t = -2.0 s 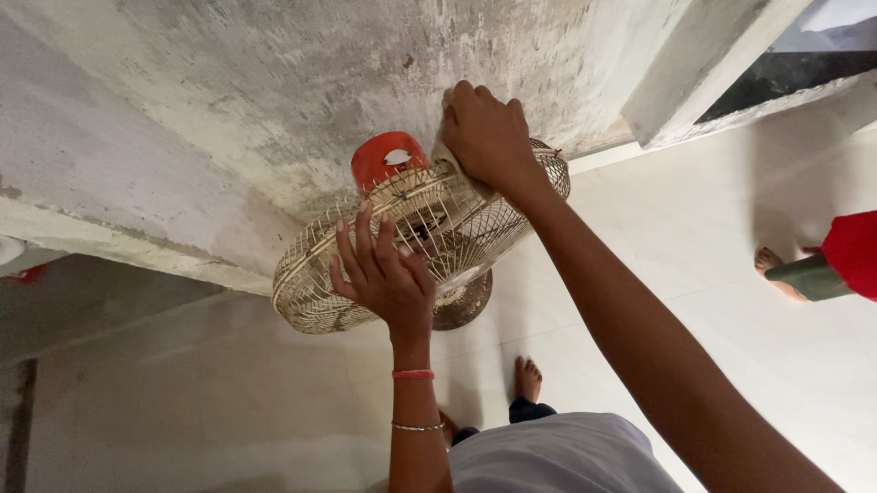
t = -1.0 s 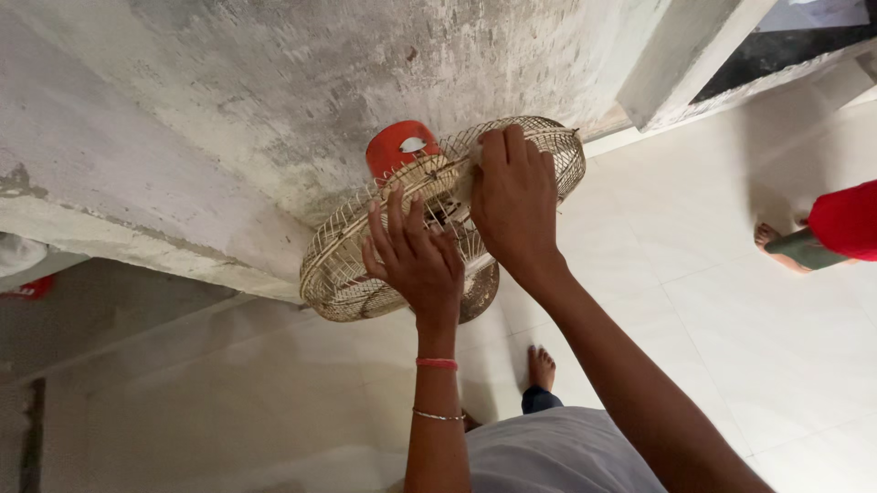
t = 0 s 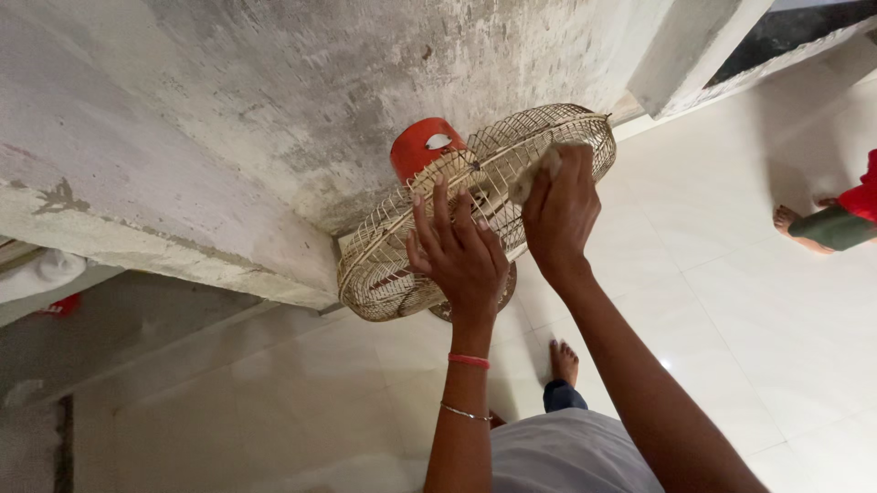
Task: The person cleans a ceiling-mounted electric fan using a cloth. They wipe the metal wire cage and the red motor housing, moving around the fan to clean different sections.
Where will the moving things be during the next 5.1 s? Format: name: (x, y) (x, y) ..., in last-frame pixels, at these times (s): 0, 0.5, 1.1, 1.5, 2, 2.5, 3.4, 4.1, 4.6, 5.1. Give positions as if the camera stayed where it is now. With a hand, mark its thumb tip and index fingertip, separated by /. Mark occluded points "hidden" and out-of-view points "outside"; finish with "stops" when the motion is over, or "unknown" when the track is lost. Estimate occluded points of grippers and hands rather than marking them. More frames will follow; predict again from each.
pedestal fan with wire cage and red motor housing: (469, 203) (474, 199) (460, 201) (471, 202) (456, 201) (462, 200) (473, 195) (447, 200) (457, 190) (457, 190)
grey-beige cleaning cloth: (537, 171) (553, 150) (530, 118) (565, 103) (497, 121) (481, 120) (512, 177) (563, 122) (471, 243) (474, 205)
left hand: (475, 218)/(465, 190) (473, 218)/(463, 192) (473, 216)/(457, 191) (440, 207)/(417, 175) (412, 172)/(412, 164) (417, 171)/(418, 164) (384, 218)/(384, 188) (367, 250)/(381, 221) (462, 265)/(439, 201) (412, 205)/(398, 222)
right hand: (546, 159)/(551, 154) (513, 169)/(537, 147) (506, 77)/(509, 87) (446, 104)/(468, 113) (461, 107)/(472, 119) (453, 100)/(467, 113) (487, 194)/(483, 170) (617, 119)/(574, 89) (488, 183)/(475, 175) (483, 170)/(499, 153)

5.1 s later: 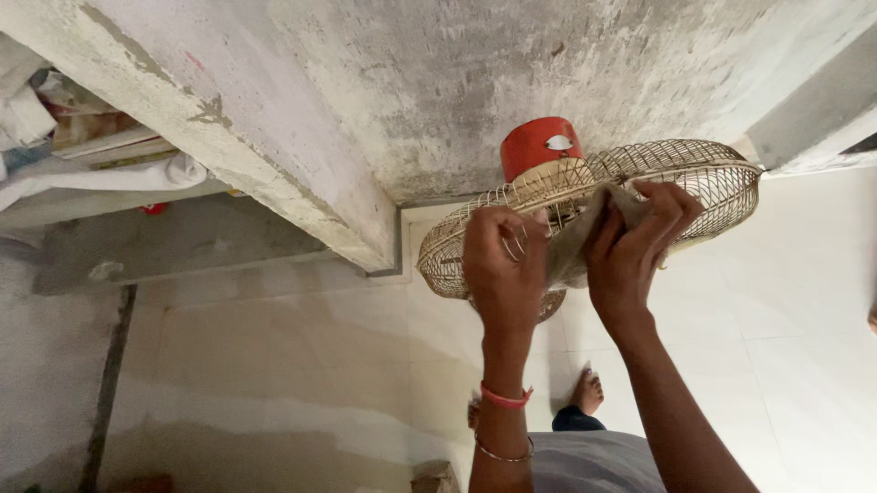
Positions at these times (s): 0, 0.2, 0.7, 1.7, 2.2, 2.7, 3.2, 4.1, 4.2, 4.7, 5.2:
pedestal fan with wire cage and red motor housing: (575, 205) (575, 205) (573, 217) (569, 222) (589, 226) (589, 225) (594, 225) (584, 222) (583, 222) (589, 233) (586, 236)
grey-beige cleaning cloth: (592, 230) (599, 226) (584, 286) (569, 270) (599, 244) (643, 205) (670, 205) (670, 242) (663, 248) (655, 250) (633, 232)
left hand: (543, 214)/(520, 226) (598, 233)/(567, 219) (562, 292)/(560, 286) (488, 277)/(477, 236) (600, 230)/(597, 179) (592, 232)/(585, 187) (585, 229)/(579, 190) (575, 227)/(571, 187) (574, 227)/(571, 186) (591, 233)/(584, 192) (585, 234)/(577, 193)
right hand: (612, 200)/(639, 189) (598, 220)/(629, 209) (576, 288)/(594, 282) (555, 293)/(555, 276) (555, 307)/(572, 274) (652, 220)/(666, 186) (683, 217)/(688, 190) (673, 261)/(691, 229) (658, 274)/(678, 248) (657, 279)/(674, 252) (636, 255)/(652, 236)

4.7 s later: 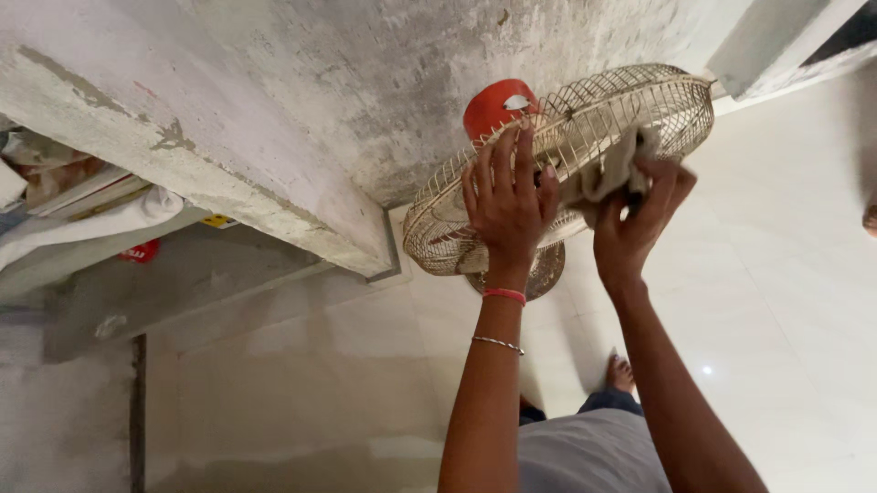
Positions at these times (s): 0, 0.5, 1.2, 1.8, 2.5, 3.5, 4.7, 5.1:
pedestal fan with wire cage and red motor housing: (545, 167) (544, 172) (562, 161) (548, 162) (532, 152) (508, 165) (525, 158) (524, 161)
grey-beige cleaning cloth: (614, 171) (589, 158) (590, 180) (576, 206) (555, 212) (540, 220) (463, 209) (505, 221)
left hand: (544, 164)/(526, 123) (538, 167)/(521, 127) (526, 166)/(512, 125) (520, 167)/(503, 123) (499, 196)/(486, 151) (413, 235)/(419, 189) (399, 240)/(416, 206) (385, 248)/(404, 218)
right hand: (623, 200)/(631, 168) (597, 181)/(606, 156) (588, 200)/(610, 157) (578, 210)/(585, 179) (566, 232)/(561, 202) (540, 239)/(546, 208) (457, 238)/(446, 221) (493, 240)/(489, 231)

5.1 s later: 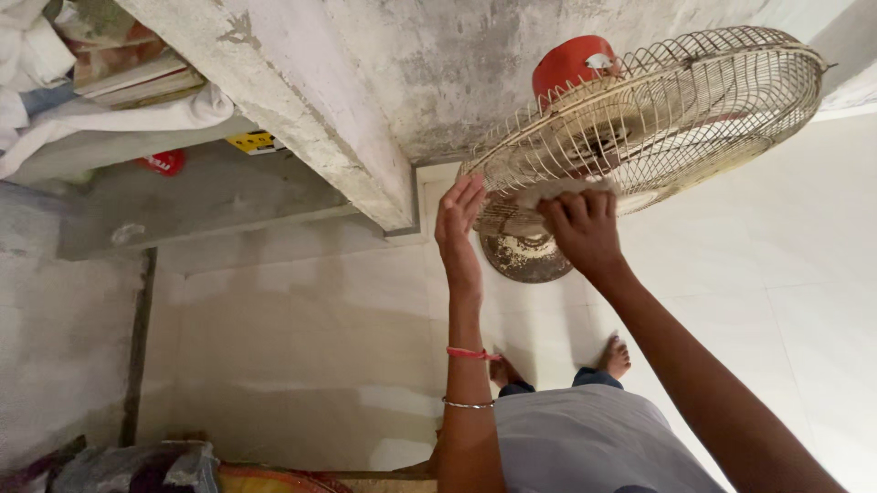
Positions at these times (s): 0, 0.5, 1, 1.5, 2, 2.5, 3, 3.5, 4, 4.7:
pedestal fan with wire cage and red motor housing: (614, 130) (612, 129) (615, 128) (623, 127) (656, 128) (656, 131) (659, 121) (639, 121) (633, 113) (657, 119)
grey-beige cleaning cloth: (565, 196) (555, 191) (542, 193) (681, 124) (644, 158) (665, 107) (628, 177) (681, 97) (637, 192) (672, 152)
left hand: (447, 201)/(465, 174) (458, 200)/(482, 180) (442, 218)/(467, 189) (572, 159)/(536, 126) (663, 133)/(605, 76) (642, 139)/(599, 75) (662, 126)/(600, 75) (636, 138)/(607, 88) (626, 127)/(605, 79) (611, 136)/(598, 92)
right hand: (547, 213)/(546, 204) (537, 213)/(535, 201) (531, 217)/(521, 196) (668, 153)/(689, 126) (632, 178)/(645, 159) (663, 130)/(691, 98) (621, 202)/(633, 183) (679, 123)/(699, 81) (624, 193)/(645, 181) (662, 164)/(687, 142)

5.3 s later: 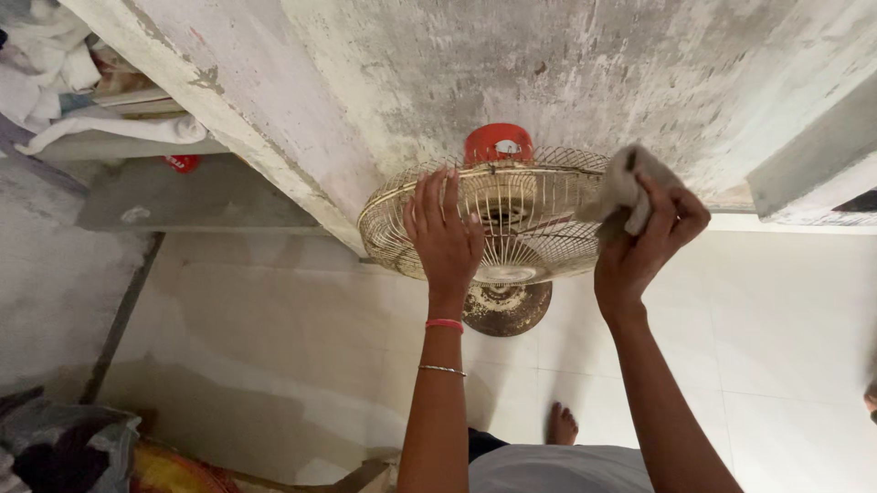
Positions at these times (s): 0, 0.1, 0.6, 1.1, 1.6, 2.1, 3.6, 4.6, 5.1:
pedestal fan with wire cage and red motor housing: (504, 210) (502, 213) (493, 203) (482, 206) (478, 211) (500, 202) (518, 183) (560, 183) (559, 183)
grey-beige cleaning cloth: (630, 189) (591, 177) (529, 189) (606, 217) (537, 217) (598, 150) (580, 121) (579, 129) (470, 174)
left hand: (470, 214)/(454, 175) (469, 215)/(453, 178) (467, 216)/(449, 179) (467, 220)/(451, 183) (464, 221)/(447, 182) (507, 215)/(497, 184) (586, 248)/(534, 203) (481, 172)/(473, 178) (471, 175)/(472, 169)
right hand: (622, 217)/(637, 187) (595, 212)/(600, 170) (523, 240)/(511, 188) (612, 235)/(640, 186) (526, 236)/(549, 195) (596, 181)/(606, 139) (533, 154)/(582, 110) (567, 144)/(578, 112) (474, 187)/(482, 158)

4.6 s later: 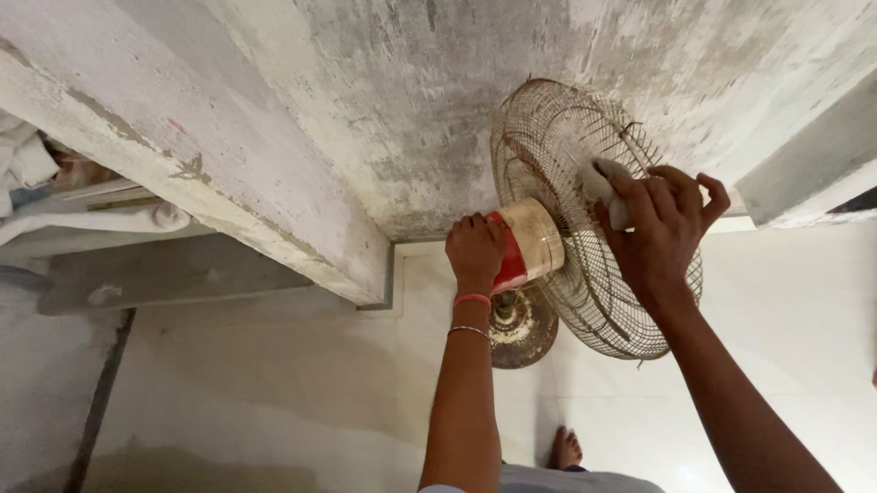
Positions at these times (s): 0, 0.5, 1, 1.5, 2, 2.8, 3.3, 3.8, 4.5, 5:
pedestal fan with wire cage and red motor housing: (573, 226) (574, 229) (580, 226) (578, 226) (584, 231) (549, 196) (552, 203) (552, 201) (557, 202) (560, 203)
grey-beige cleaning cloth: (610, 189) (485, 229) (510, 223) (502, 230) (531, 273) (483, 239) (521, 261) (489, 240) (536, 247) (511, 231)
left hand: (491, 223)/(483, 228) (482, 226)/(481, 219) (481, 220)/(487, 213) (474, 222)/(470, 211) (477, 230)/(474, 220) (476, 247)/(467, 239) (464, 245)/(468, 241) (471, 245)/(468, 239) (470, 240)/(476, 237) (449, 249)/(472, 233)
right hand: (596, 202)/(609, 174) (490, 242)/(494, 211) (508, 246)/(516, 217) (497, 208)/(504, 207) (523, 287)/(536, 271) (469, 218)/(479, 215) (516, 280)/(529, 253) (486, 230)/(488, 222) (539, 252)/(548, 229) (503, 235)/(500, 214)

